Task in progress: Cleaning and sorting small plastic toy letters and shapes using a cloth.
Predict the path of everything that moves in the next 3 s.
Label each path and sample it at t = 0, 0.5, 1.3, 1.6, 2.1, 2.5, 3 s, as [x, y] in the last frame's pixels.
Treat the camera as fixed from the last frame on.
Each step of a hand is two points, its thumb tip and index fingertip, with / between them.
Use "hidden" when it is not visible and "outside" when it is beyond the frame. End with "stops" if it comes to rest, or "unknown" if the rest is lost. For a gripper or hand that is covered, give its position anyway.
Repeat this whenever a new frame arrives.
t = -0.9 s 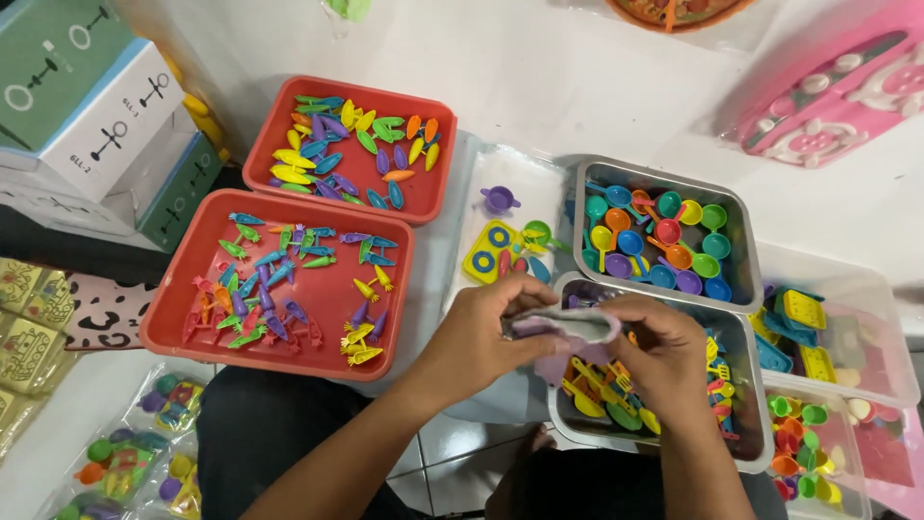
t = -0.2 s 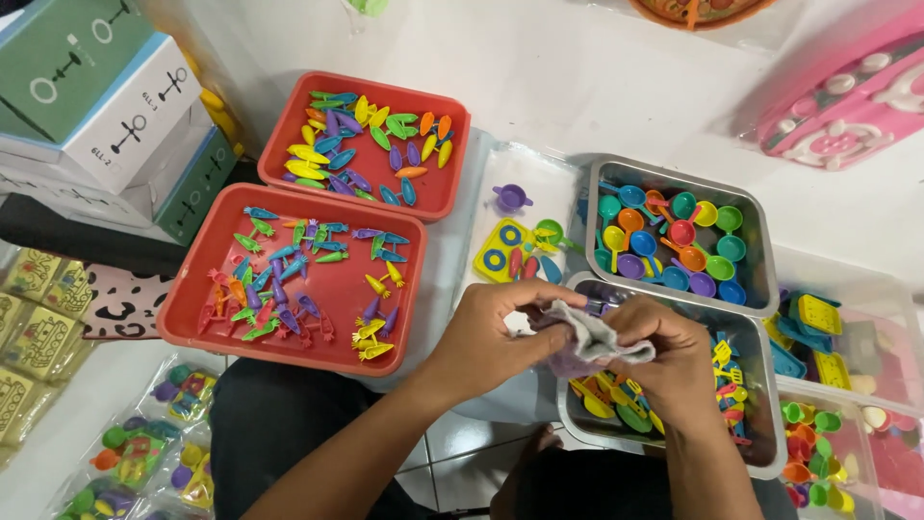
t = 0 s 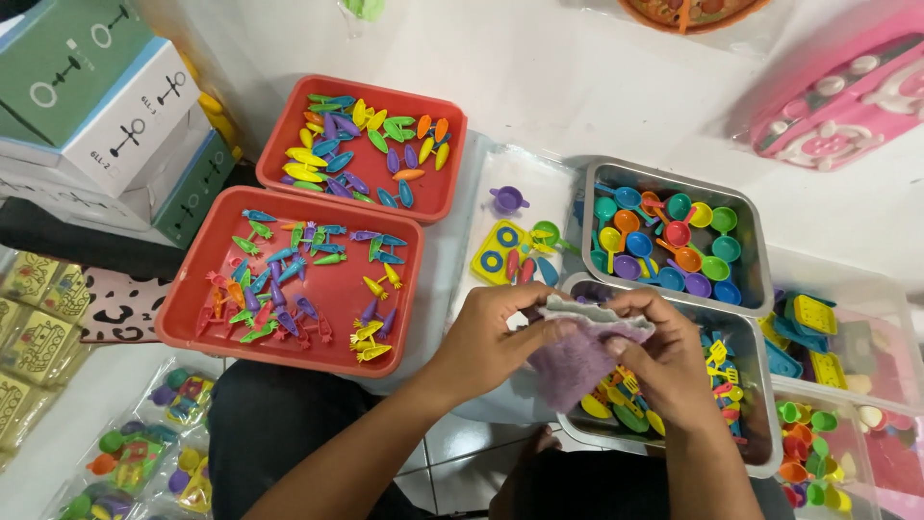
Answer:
purple cloth: [580, 351] [551, 390] [585, 212] [584, 170] stops
yellow toy stove: [497, 251] [497, 251] [497, 251] [497, 251] [499, 242] [493, 218] [493, 218]
left hand: [568, 327]/[573, 309] [571, 356]/[575, 330] [507, 314]/[502, 274] [489, 328]/[494, 324] [491, 327]/[496, 323] [470, 313]/[483, 316] [470, 319]/[483, 320]
right hand: [598, 347]/[606, 314] [577, 380]/[583, 335] [615, 201]/[625, 165] [602, 198]/[634, 164] [519, 277]/[522, 263] [529, 293]/[528, 274] [518, 268]/[514, 256]

